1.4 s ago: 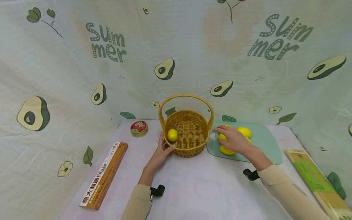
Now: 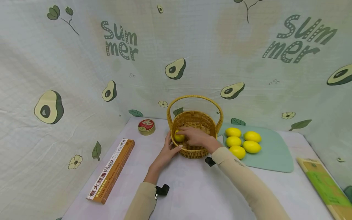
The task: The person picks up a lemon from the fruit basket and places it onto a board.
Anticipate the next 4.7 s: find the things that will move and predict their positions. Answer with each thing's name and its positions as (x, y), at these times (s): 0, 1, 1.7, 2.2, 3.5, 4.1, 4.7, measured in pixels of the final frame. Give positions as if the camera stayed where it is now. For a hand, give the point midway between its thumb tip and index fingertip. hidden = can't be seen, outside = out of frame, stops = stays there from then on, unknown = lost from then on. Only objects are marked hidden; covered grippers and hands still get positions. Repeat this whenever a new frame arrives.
yellow lemon: (179, 136) (190, 144) (208, 142) (230, 146) (254, 157) (255, 158) (258, 170)
left hand: (176, 139) (176, 139) (176, 139) (176, 139) (176, 139) (176, 139) (168, 141)
right hand: (183, 138) (189, 146) (207, 144) (229, 148) (257, 158) (260, 158) (266, 154)

